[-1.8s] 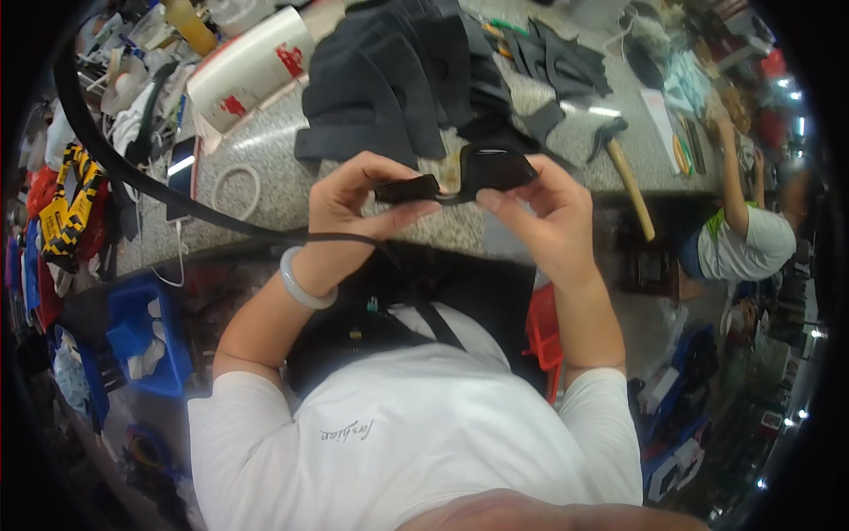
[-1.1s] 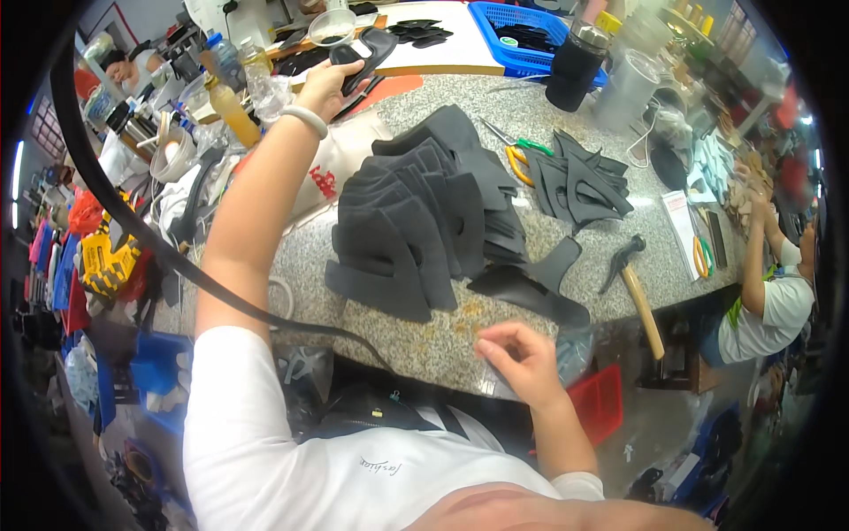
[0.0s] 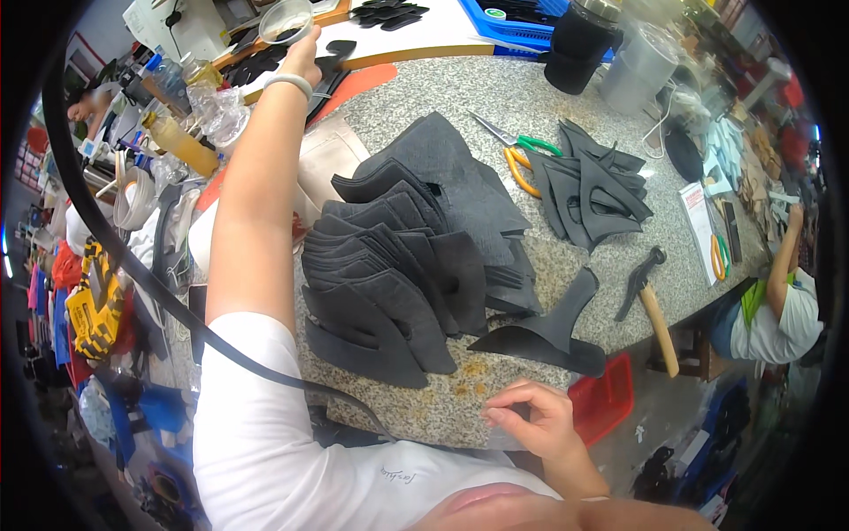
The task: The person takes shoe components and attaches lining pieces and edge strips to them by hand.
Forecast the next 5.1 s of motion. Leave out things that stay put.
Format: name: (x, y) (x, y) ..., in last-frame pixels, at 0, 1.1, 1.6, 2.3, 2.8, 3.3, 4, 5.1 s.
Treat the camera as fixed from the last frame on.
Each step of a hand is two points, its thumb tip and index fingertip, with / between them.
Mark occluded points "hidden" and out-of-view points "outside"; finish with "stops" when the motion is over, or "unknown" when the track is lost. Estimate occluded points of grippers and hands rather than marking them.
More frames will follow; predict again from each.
black shoe upper piece: (330, 62) (326, 195) (326, 195) (326, 195) hidden hidden hidden hidden
black shoe upper with long cutout: (552, 332) (543, 363) (501, 404) (528, 406) (546, 401) (549, 398) (547, 396) (524, 400)
left hand: (316, 23)/(319, 29) (544, 325)/(537, 317) (501, 371)/(507, 360) (459, 443)/(497, 440) (527, 436)/(541, 417) (529, 431)/(545, 422) (528, 434)/(541, 429) (509, 437)/(523, 436)
right hand: (491, 413)/(489, 402) outside (613, 435)/(609, 419) (598, 400)/(582, 395) (541, 426)/(550, 424) (548, 418)/(554, 417) (544, 422)/(559, 418) (532, 425)/(564, 416)

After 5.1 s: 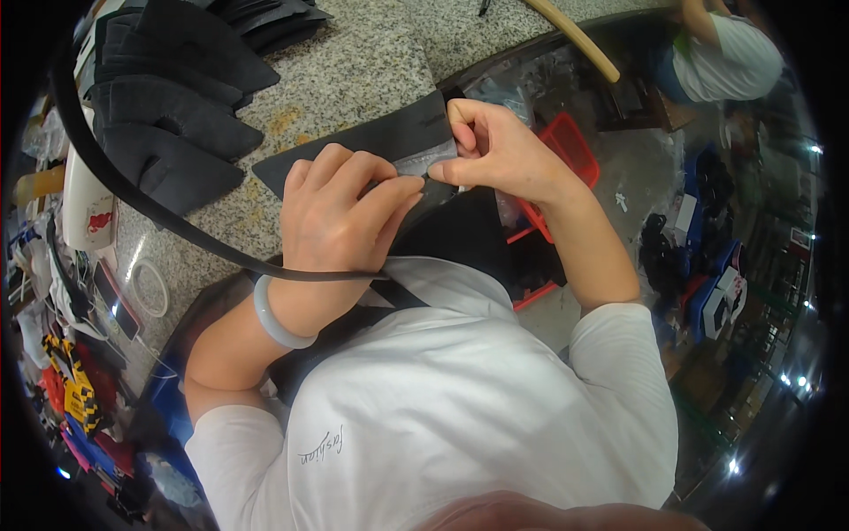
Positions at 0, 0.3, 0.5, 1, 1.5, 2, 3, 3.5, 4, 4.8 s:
black shoe upper with long cutout: (391, 139) (388, 124) (393, 117) (430, 100) (467, 110) (449, 89) (454, 165) (450, 176) (468, 137) (447, 164)
left hand: (401, 199)/(413, 183) (406, 199)/(435, 175) (409, 194)/(441, 170) (424, 184)/(450, 164) (417, 182)/(443, 152) (414, 189)/(442, 157) (412, 182)/(433, 159) (401, 184)/(432, 155) (398, 174)/(430, 150) (423, 155)/(438, 136)
right hand: (433, 173)/(471, 144) (439, 155)/(469, 149) (448, 145)/(458, 156) (461, 101)/(462, 119) (450, 125)/(448, 128) (441, 131)/(442, 129) (437, 139)/(474, 145) (441, 158)/(472, 157) (472, 154)/(502, 157) (511, 162)/(517, 146)

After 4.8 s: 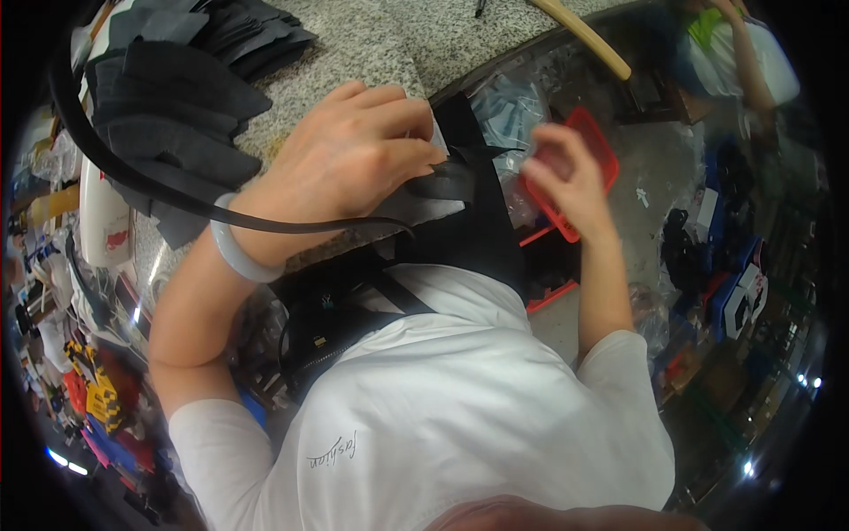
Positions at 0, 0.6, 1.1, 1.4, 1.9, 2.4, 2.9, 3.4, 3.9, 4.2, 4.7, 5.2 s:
black shoe upper with long cutout: (444, 182) (452, 189) (451, 189) (453, 193) (454, 194) (452, 199) (446, 202) (441, 205) (438, 208) (443, 206) (444, 205) (434, 135)
left hand: (419, 174)/(433, 154) (417, 181)/(415, 157) (420, 183)/(408, 158) (418, 184)/(411, 163) (424, 192)/(413, 170) (422, 192)/(412, 172) (420, 191)/(414, 173) (423, 196)/(411, 175) (425, 198)/(415, 178) (428, 196)/(419, 183) (434, 196)/(424, 174) (375, 158)/(375, 114)
right hand: (519, 169)/(525, 152) (440, 159)/(467, 151) (439, 158)/(473, 145) (440, 158)/(473, 143) (438, 160)/(471, 139) (438, 162)/(469, 134) (436, 163)/(467, 133) (438, 167)/(466, 133) (437, 173)/(468, 139) (441, 172)/(470, 136) (448, 163)/(467, 150) (557, 57)/(543, 64)

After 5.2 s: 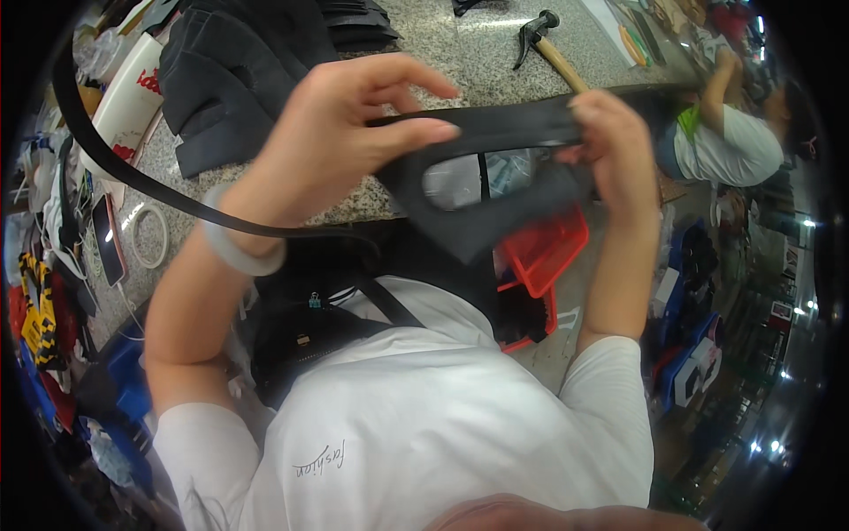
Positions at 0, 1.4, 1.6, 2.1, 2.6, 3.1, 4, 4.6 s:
black shoe upper with long cutout: (478, 139) (454, 182) (459, 184) (468, 188) (476, 187) (480, 201) (602, 102) outside
left hand: (435, 138)/(445, 106) (451, 172)/(462, 157) (440, 178)/(462, 165) (438, 183)/(474, 166) (427, 199)/(463, 176) (435, 213)/(471, 181) (432, 223)/(461, 162) (201, 89)/(172, 74)
right hand: (578, 107)/(566, 111) (472, 168)/(476, 167) (471, 166)/(475, 167) (470, 161)/(471, 174) (493, 162)/(490, 180) (482, 160)/(484, 176) (677, 71)/(659, 76) outside

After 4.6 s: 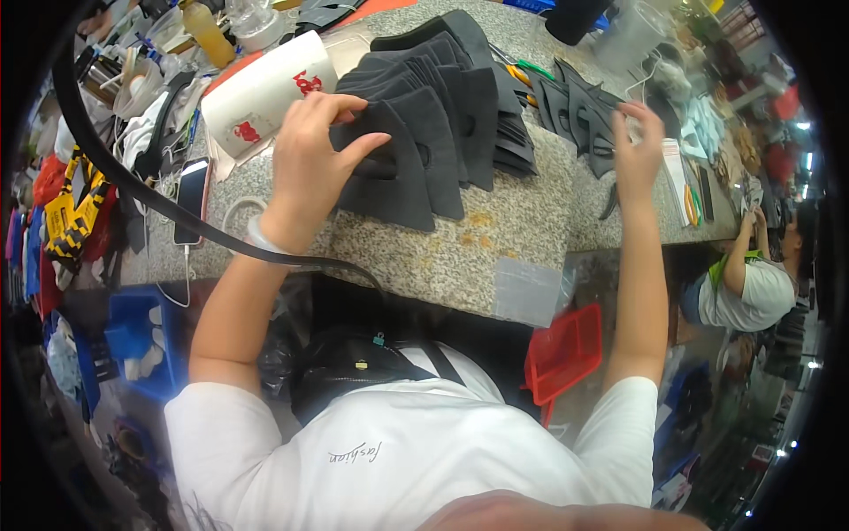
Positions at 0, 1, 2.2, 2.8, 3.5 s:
black shoe upper with oval cutout: (385, 173) (257, 182) (503, 320) (531, 332) (534, 319)
left hand: (376, 136)/(360, 106) (179, 128)/(165, 111) (512, 302)/(540, 298) (517, 314)/(549, 304) (536, 305)/(551, 297)
right hand: (614, 118)/(623, 112) (395, 154)/(392, 139) (544, 312)/(550, 304) (554, 292)/(550, 301) (564, 294)/(571, 289)

